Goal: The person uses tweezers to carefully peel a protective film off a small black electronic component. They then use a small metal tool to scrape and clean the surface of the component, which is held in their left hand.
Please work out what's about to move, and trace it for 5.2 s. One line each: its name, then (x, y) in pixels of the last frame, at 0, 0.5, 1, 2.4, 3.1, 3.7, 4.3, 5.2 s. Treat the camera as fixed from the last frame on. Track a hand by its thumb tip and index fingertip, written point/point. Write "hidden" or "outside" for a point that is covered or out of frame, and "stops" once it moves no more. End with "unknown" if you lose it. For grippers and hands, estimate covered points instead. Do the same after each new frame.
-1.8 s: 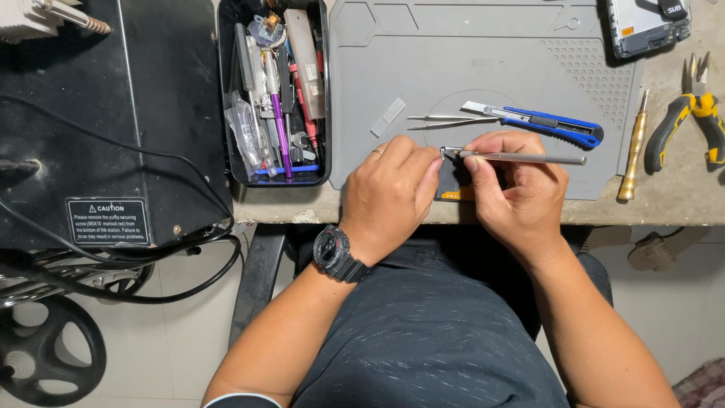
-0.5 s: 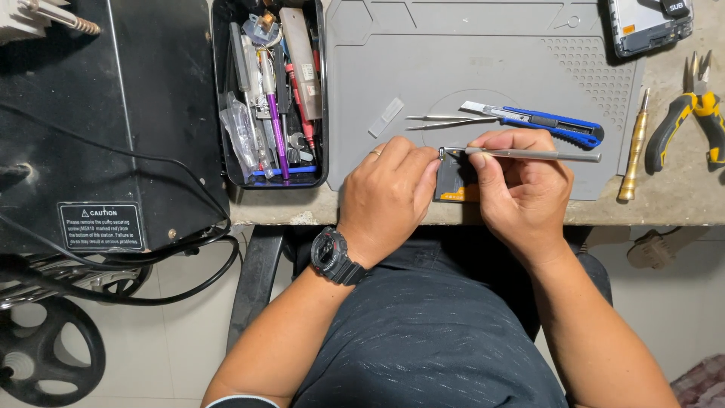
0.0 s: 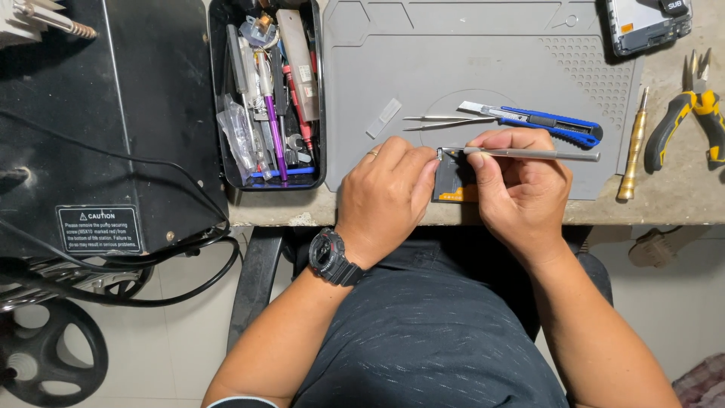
silver precision craft knife: (521, 153) (523, 155) (524, 158) (523, 158) (524, 158) (528, 158) (536, 168) (532, 176)
left hand: (432, 165)/(431, 158) (432, 161)/(430, 156) (431, 150)/(429, 150) (430, 142)/(429, 143) (428, 142)/(429, 144) (422, 145)/(426, 147) (419, 153)/(422, 154) (427, 164)/(427, 168)

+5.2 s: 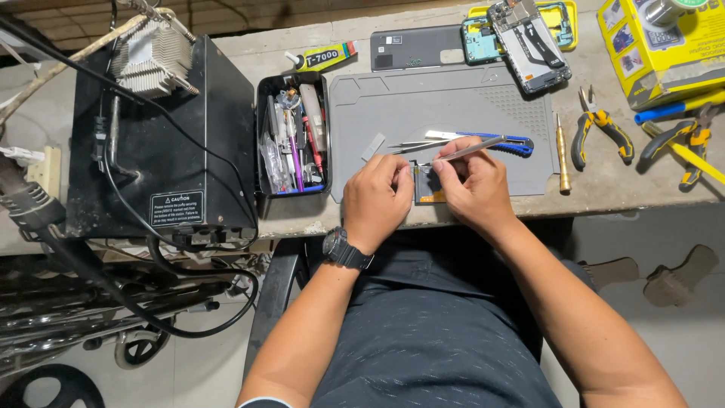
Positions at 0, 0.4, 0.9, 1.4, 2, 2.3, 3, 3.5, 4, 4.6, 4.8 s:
black phone battery with orange label: (428, 185) (429, 184) (437, 183) (437, 183) (437, 183) (431, 183) (434, 184) (411, 188) (379, 187) (393, 186) (394, 186)
silver precision craft knife: (466, 152) (467, 151) (493, 159) (444, 77) (453, 111) stops
metal tweezers: (421, 145) (421, 145) (421, 145) (421, 145) (421, 145) (421, 145) (421, 145) (421, 145) (424, 142) (445, 157) (450, 171)
left hand: (405, 169)/(406, 173) (405, 170)/(406, 173) (407, 171)/(408, 174) (407, 171)/(410, 172) (395, 164)/(401, 167) (393, 160)/(398, 164) (422, 179)/(427, 166) (406, 170)/(411, 160) (379, 167)/(378, 166) (391, 164)/(403, 152) (394, 164)/(405, 154)
right hand: (439, 159)/(442, 153) (439, 160)/(441, 153) (461, 147)/(458, 138) (457, 93)/(450, 103) (443, 161)/(439, 151) (435, 199)/(432, 169) (420, 192)/(442, 166) (438, 186)/(436, 175) (447, 148)/(442, 146) (449, 163)/(436, 149) (450, 177)/(443, 150)

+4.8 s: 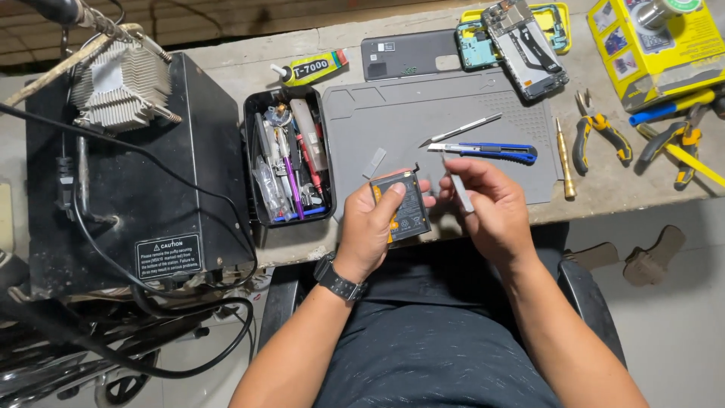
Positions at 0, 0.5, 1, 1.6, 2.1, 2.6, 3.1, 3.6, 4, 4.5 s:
black phone battery with orange label: (403, 206) (406, 205) (403, 201) (401, 198) (400, 198) (399, 197) (400, 198) (411, 203) (416, 213) (409, 226)
metal tweezers: (458, 186) (472, 168) (442, 200) (439, 198) (437, 201) (437, 199) (439, 200) (451, 195) (479, 181) (477, 185)
small piece of yellow film: hidden hidden hidden hidden hidden hidden hidden hidden (437, 191) (434, 218)
left hand: (404, 186)/(413, 173) (408, 185)/(413, 170) (405, 185)/(409, 164) (406, 193)/(406, 169) (403, 189)/(404, 166) (404, 187)/(405, 164) (405, 187)/(406, 164) (408, 195)/(411, 172) (430, 205)/(438, 189) (433, 231)/(439, 221)
right hand: (460, 194)/(451, 166) (465, 168)/(467, 161) (417, 187)/(431, 190) (415, 183)/(427, 186) (413, 186)/(423, 189) (411, 184)/(421, 187) (413, 186)/(425, 188) (429, 186)/(435, 187) (458, 179)/(460, 177) (461, 191)/(461, 183)

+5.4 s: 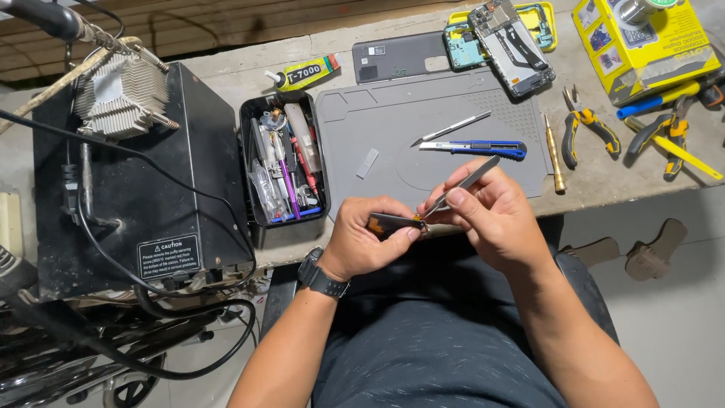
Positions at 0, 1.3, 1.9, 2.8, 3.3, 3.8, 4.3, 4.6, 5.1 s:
black phone battery with orange label: (394, 224) (391, 227) (367, 237) (381, 223) (379, 215) (401, 216) (410, 219) (399, 217) (415, 215)
metal tweezers: (461, 187) (457, 184) (384, 153) (388, 111) (424, 95) (479, 170) (495, 175) (485, 168) (485, 171)
small piece of yellow film: (417, 216) (416, 208) (346, 162) (364, 124) (373, 105) stops
left hand: (418, 230)/(418, 222) (416, 229)/(411, 227) (380, 241)/(378, 237) (391, 227)/(396, 215) (391, 218)/(394, 205) (417, 205)/(420, 194) (405, 197)/(430, 190) (375, 193)/(422, 186) (424, 197)/(410, 189)
right hand: (449, 191)/(447, 183) (442, 187)/(445, 181) (365, 159)/(361, 152) (396, 116)/(387, 110) (410, 101)/(410, 96) (477, 169)/(470, 163) (504, 167)/(484, 171) (493, 160)/(476, 163) (493, 163)/(476, 165)

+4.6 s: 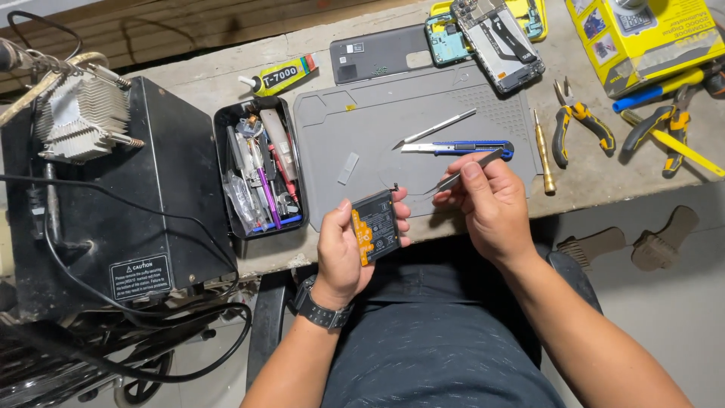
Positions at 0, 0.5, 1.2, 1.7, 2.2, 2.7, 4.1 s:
black phone battery with orange label: (376, 226) (392, 222) (399, 221) (399, 218) (398, 220) (399, 221) (394, 217)
metal tweezers: (464, 172) (466, 174) (465, 172) (468, 173) (436, 194) (434, 195) (425, 223)
left hand: (349, 202)/(401, 192) (400, 205)/(388, 195) (397, 206)/(393, 201) (396, 204)/(394, 200) (397, 208)/(393, 203) stops
right hand: (472, 164)/(455, 166) (473, 166)/(457, 168) (474, 165)/(458, 164) (457, 178)/(461, 164) (418, 199)/(428, 187) (418, 201)/(427, 191) (397, 222)/(402, 221)

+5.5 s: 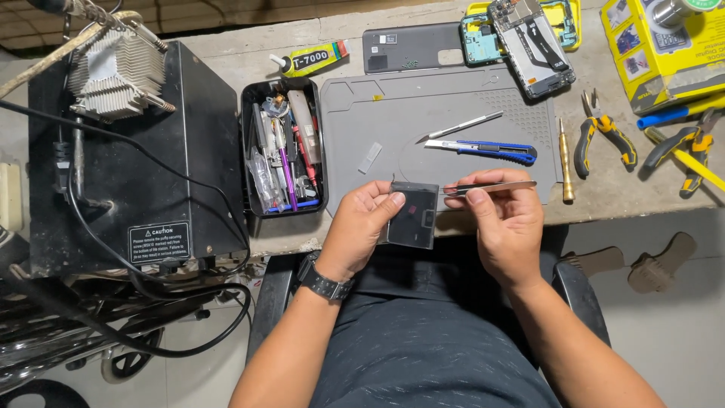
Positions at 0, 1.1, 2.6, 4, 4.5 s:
black phone battery with orange label: (412, 214) (379, 218) (395, 231) (386, 217) (386, 215)
metal tweezers: (489, 188) (487, 197) (482, 203) (461, 225) (431, 222)
left hand: (398, 194)/(402, 189) (361, 168)/(426, 201) (380, 182)/(440, 212) (353, 183)/(408, 181) (362, 190)/(398, 186)
right hand: (476, 187)/(482, 179) (476, 200)/(482, 188) (468, 206)/(471, 193) (432, 232)/(443, 217) (409, 228)/(417, 213)

